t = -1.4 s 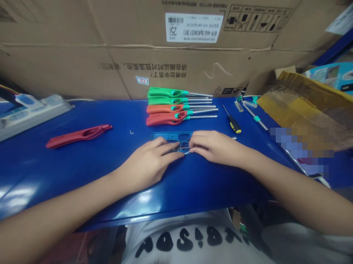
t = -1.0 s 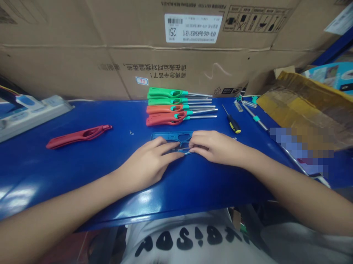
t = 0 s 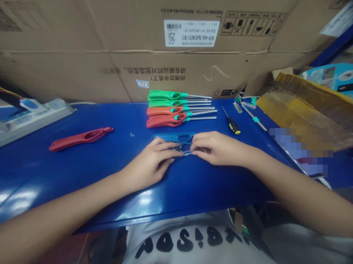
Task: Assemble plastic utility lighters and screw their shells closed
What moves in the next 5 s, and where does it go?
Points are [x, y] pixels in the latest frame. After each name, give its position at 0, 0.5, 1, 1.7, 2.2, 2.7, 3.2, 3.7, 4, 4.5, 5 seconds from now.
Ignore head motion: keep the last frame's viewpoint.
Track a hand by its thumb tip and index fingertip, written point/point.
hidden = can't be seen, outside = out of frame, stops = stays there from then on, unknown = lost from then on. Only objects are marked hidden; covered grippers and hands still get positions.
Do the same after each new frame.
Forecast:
left hand: [172, 158]/[185, 156] [172, 158]/[186, 157] [172, 158]/[183, 157] [172, 158]/[181, 153] [173, 157]/[177, 147] [174, 158]/[179, 148] [177, 162]/[183, 151] [174, 162]/[181, 156] [171, 160]/[181, 155] stops
right hand: [196, 153]/[193, 156] [196, 153]/[193, 156] [198, 154]/[194, 156] [195, 159]/[186, 155] [194, 157]/[185, 153] [191, 148]/[188, 148] [189, 150]/[189, 152] [226, 111]/[224, 104] [240, 109]/[241, 102] [234, 104]/[234, 100] [241, 103]/[242, 99]

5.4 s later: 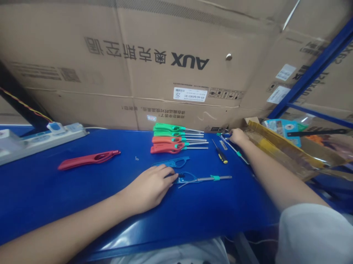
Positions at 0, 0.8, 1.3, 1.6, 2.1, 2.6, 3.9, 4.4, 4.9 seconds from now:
small green plastic trigger: hidden [212, 139] [198, 157] [195, 159] [192, 161] [193, 163] [180, 178] stops
left hand: [170, 183]/[179, 179] [170, 183]/[175, 181] [173, 181]/[180, 174] [174, 182]/[181, 176] [176, 183]/[180, 176] [175, 183]/[180, 177] [175, 186]/[177, 179] [175, 186]/[177, 173] [179, 182]/[179, 177]

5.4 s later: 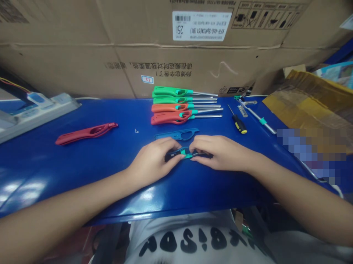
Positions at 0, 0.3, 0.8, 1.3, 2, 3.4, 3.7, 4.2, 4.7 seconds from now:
small clear gas tank: [243, 111] [243, 111] [246, 108] [247, 106] [186, 142] [179, 145] [177, 148] [175, 149] [174, 149]
left hand: [183, 156]/[181, 153] [183, 155]/[182, 150] [180, 162]/[185, 146] [174, 161]/[185, 151] [185, 155]/[190, 145] [183, 148]/[183, 144] [183, 152]/[184, 147] stops
right hand: [195, 159]/[193, 156] [197, 149]/[196, 145] [243, 113]/[239, 112] [246, 113]/[244, 107] [187, 151]/[193, 147] [190, 148]/[191, 149] [191, 147]/[186, 147] [192, 148]/[186, 149] [192, 148]/[187, 150]

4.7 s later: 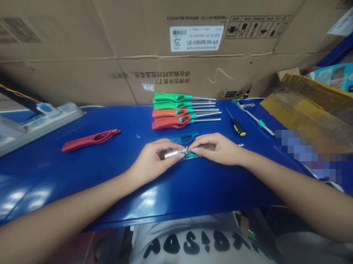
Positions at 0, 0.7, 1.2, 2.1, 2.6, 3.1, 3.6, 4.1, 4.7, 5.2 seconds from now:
left hand: [184, 156]/[185, 151] [185, 156]/[185, 153] [186, 157]/[187, 153] [187, 158]/[187, 154] [187, 157]/[187, 154] [187, 156]/[187, 152] [187, 156]/[188, 152] [180, 157]/[181, 151] [180, 163]/[179, 158] [175, 163]/[178, 162]
right hand: [192, 151]/[188, 154] [190, 151]/[191, 155] [190, 152]/[192, 157] [190, 152]/[191, 155] [190, 152]/[193, 155] [188, 153]/[191, 154] [187, 152]/[191, 154] [191, 143]/[189, 144] [192, 142]/[189, 143] [192, 164]/[182, 159]

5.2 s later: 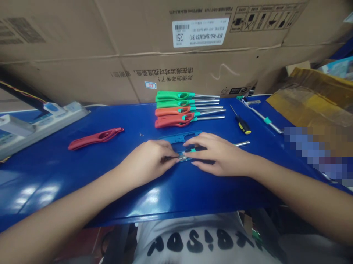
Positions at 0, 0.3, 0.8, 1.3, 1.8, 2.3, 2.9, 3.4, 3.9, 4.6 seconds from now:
blue lighter shell cover: [179, 138] [179, 138] [179, 138] [179, 138] [179, 138] [179, 138] [179, 138] [179, 138] [180, 138] [187, 139]
left hand: [178, 161]/[182, 160] [177, 163]/[179, 160] [177, 162]/[180, 158] [177, 162]/[177, 160] [177, 161]/[178, 160] [180, 162]/[180, 153] [183, 163]/[194, 157] [183, 161]/[194, 154] [183, 160]/[193, 154] [178, 148]/[185, 138]
right hand: [196, 163]/[185, 158] [199, 168]/[185, 158] [201, 155]/[194, 152] [204, 155]/[203, 156] [200, 156]/[201, 154] [204, 154]/[203, 156] [209, 152]/[206, 154] [196, 153]/[200, 153] [201, 139]/[195, 140] [203, 137]/[199, 131]

